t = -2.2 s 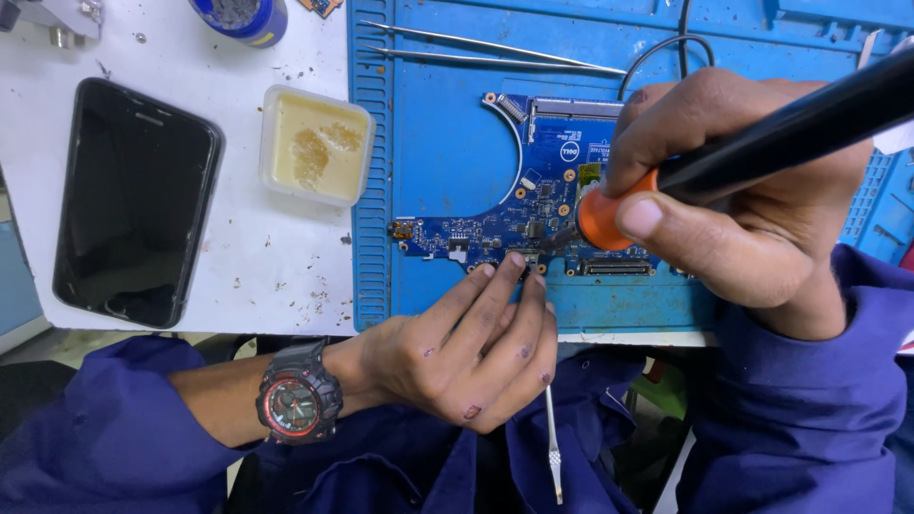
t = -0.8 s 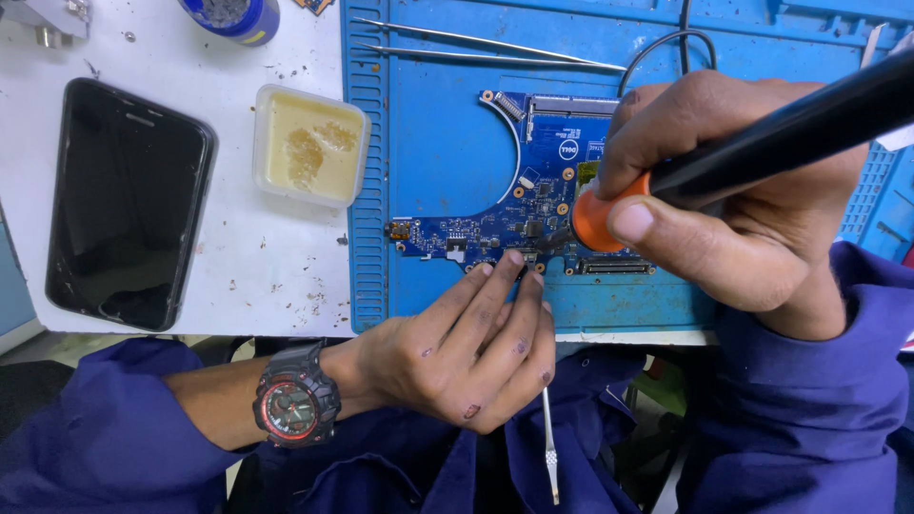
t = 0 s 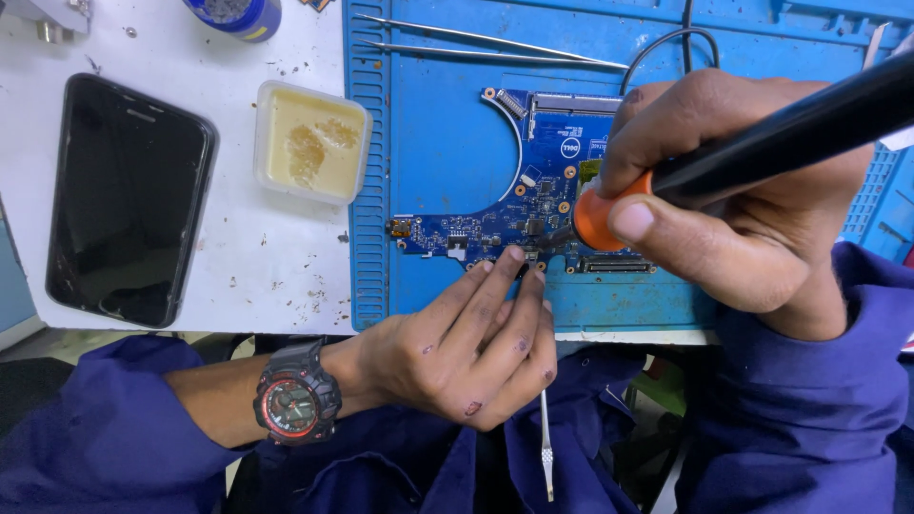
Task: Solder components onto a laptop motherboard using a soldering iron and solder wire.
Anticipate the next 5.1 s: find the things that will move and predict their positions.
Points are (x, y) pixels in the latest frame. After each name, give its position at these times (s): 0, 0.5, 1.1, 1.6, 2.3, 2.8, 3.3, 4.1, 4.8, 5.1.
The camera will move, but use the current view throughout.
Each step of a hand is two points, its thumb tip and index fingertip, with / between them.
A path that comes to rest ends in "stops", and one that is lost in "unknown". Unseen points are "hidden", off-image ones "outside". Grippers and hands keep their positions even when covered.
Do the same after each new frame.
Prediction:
orange and black soldering iron: (665, 183) (665, 184) (667, 185) (666, 185) (667, 185) (667, 187) (666, 187) (668, 183) (771, 361) (829, 423)
thin metal tool with knurled grip: (544, 400) (548, 402) (548, 410) (550, 405) (552, 406) (553, 406) (552, 408) (555, 406) (546, 455) (527, 450)
left hand: (554, 359)/(542, 320) (548, 340)/(543, 325) (547, 347)/(545, 328) (546, 345)/(545, 322) (545, 343)/(545, 322) (548, 336)/(544, 318) (547, 331)/(545, 313) (543, 335)/(545, 311) (538, 392)/(540, 358) (522, 383)/(525, 355)
right hand: (610, 203)/(615, 180) (604, 202)/(615, 184) (610, 203)/(618, 183) (607, 202)/(618, 183) (610, 204)/(621, 181) (607, 204)/(617, 185) (609, 204)/(614, 182) (615, 205)/(621, 173) (735, 400)/(716, 291) (808, 456)/(809, 364)

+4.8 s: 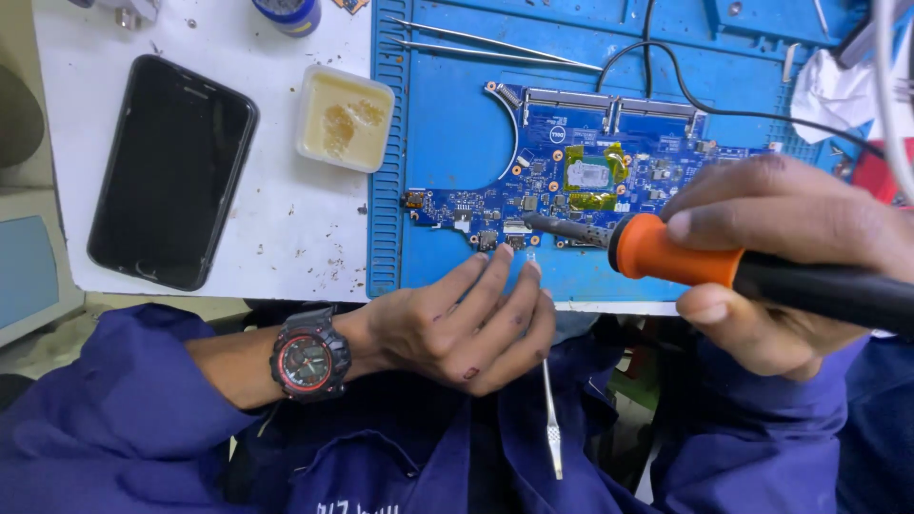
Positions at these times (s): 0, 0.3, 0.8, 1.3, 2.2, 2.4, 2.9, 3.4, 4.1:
orange and black soldering iron: (721, 268) (773, 335) (754, 354) (747, 358) (748, 358) (747, 358) (723, 352) (637, 361) (669, 320)
thin metal tool with knurled grip: (547, 377) (530, 377) (536, 354) (537, 350) (537, 350) (542, 351) (536, 349) (525, 350) (525, 347)
left hand: (538, 322)/(538, 298) (524, 317)/(525, 298) (535, 293)/(533, 279) (538, 281)/(531, 276) (535, 293)/(529, 276) (536, 290)/(531, 278) (534, 280)/(528, 279) (532, 292)/(524, 273) (530, 285)/(522, 270)
right hand: (697, 302)/(677, 222) (757, 358)/(755, 296) (740, 383)/(727, 321) (741, 389)/(721, 326) (744, 390)/(720, 326) (746, 389)/(720, 329) (711, 378)/(699, 323) (618, 367)/(626, 343) (649, 323)/(654, 311)

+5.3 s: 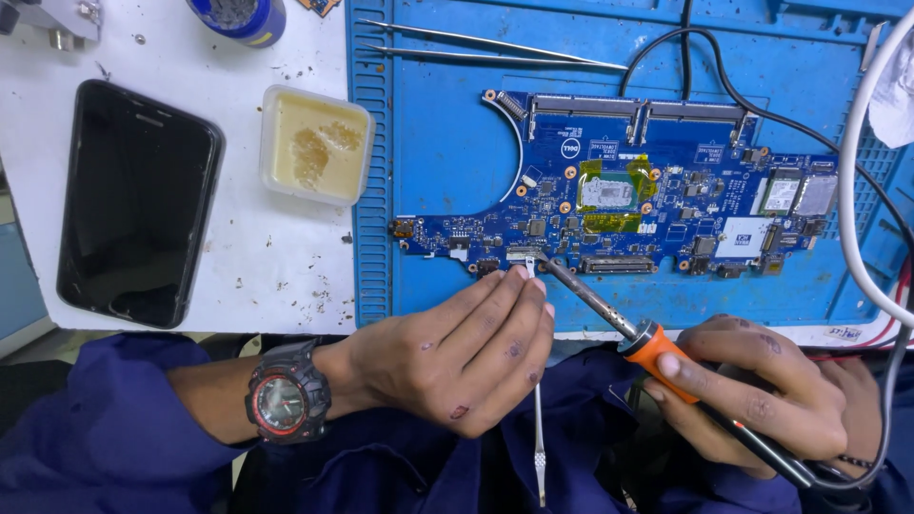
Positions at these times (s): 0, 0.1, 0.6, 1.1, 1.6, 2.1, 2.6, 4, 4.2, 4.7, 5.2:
right hand: (664, 391)/(668, 356) (649, 375)/(672, 356) stops

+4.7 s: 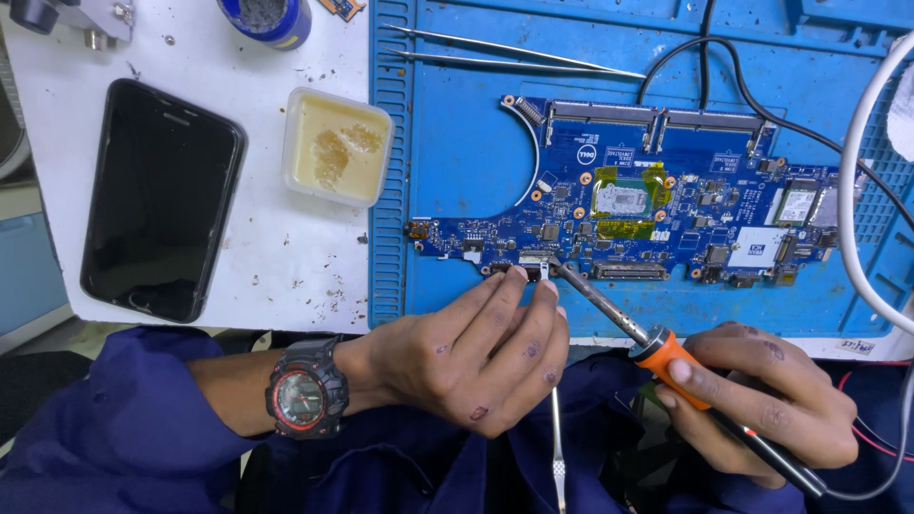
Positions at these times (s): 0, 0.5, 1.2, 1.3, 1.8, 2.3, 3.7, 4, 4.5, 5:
orange and black soldering iron: (694, 385) (693, 386) (693, 385) (692, 385) (742, 448) (704, 362) (687, 197) stops
thin metal tool with knurled grip: (556, 404) (550, 401) (558, 401) (558, 401) (553, 415) (555, 423) (560, 400) (563, 400) (565, 398) (570, 397)
left hand: (556, 335)/(556, 318) (559, 343)/(553, 310) (560, 341)/(555, 313) (559, 337)/(552, 312) (549, 335)/(543, 318) (546, 360)/(545, 328) (552, 334)/(550, 309) (552, 331)/(547, 309) (546, 328)/(551, 305) (561, 331)/(556, 300)
right hand: (660, 378)/(677, 361) (659, 379)/(676, 362) (657, 379)/(674, 358) (659, 381)/(675, 359) (702, 435)/(724, 415) (649, 414)/(683, 299) (638, 203)/(647, 184) stops

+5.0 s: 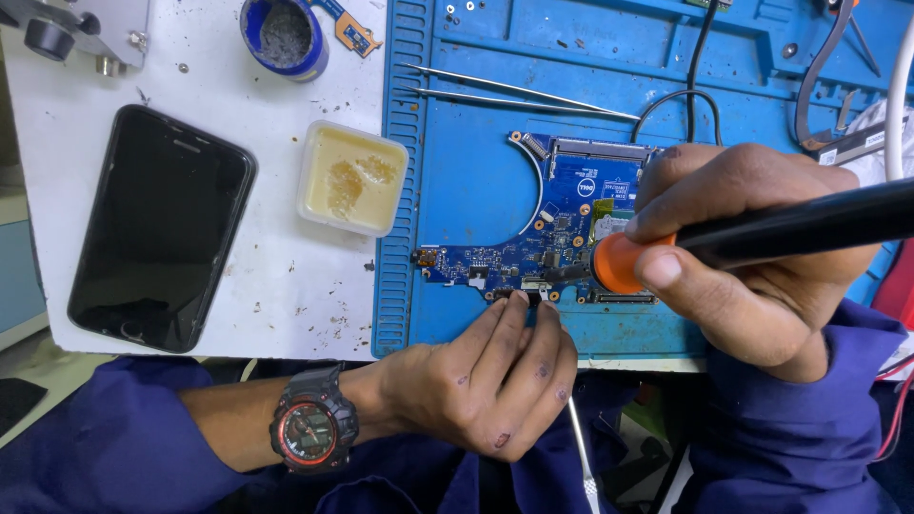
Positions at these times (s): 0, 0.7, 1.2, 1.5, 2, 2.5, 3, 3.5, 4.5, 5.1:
orange and black soldering iron: (684, 246) (682, 263) (685, 262) (684, 262) (688, 262) (688, 263) (688, 264) (689, 264) (691, 268) (689, 273)
right hand: (641, 251)/(643, 228) (642, 269)/(641, 234) (650, 272)/(647, 238) (647, 270)/(645, 236) (650, 272)/(647, 237) (648, 268)/(647, 236) (649, 274)/(643, 238) (651, 271)/(647, 236) (656, 279)/(650, 240) (655, 282)/(645, 248)

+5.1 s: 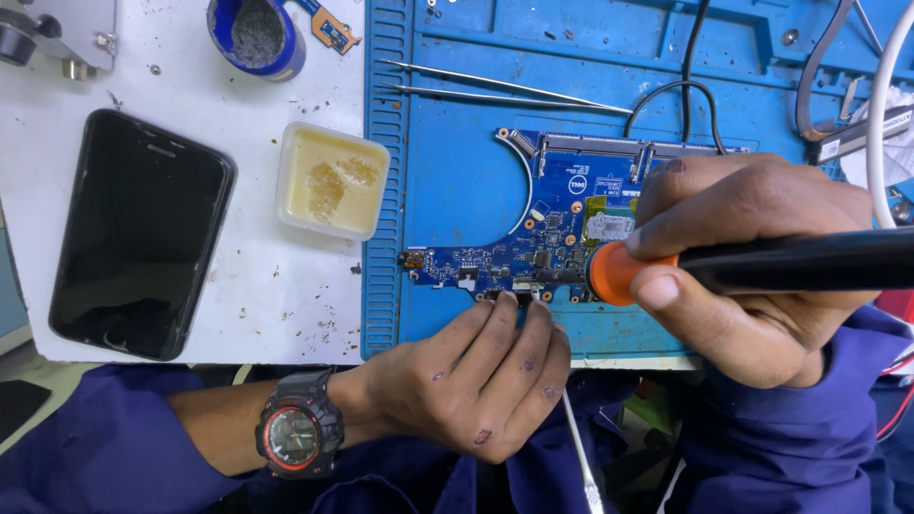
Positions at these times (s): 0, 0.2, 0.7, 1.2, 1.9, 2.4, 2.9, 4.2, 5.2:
orange and black soldering iron: (683, 268) (684, 267) (685, 264) (686, 266) (687, 263) (689, 262) (689, 261) (693, 258) (701, 261)
right hand: (646, 279)/(637, 242) (642, 277)/(637, 242) (648, 274)/(643, 233) (650, 275)/(647, 235) (653, 273)/(647, 232) (655, 270)/(643, 232) (652, 268)/(652, 232) (655, 262)/(651, 229) (669, 262)/(665, 229)

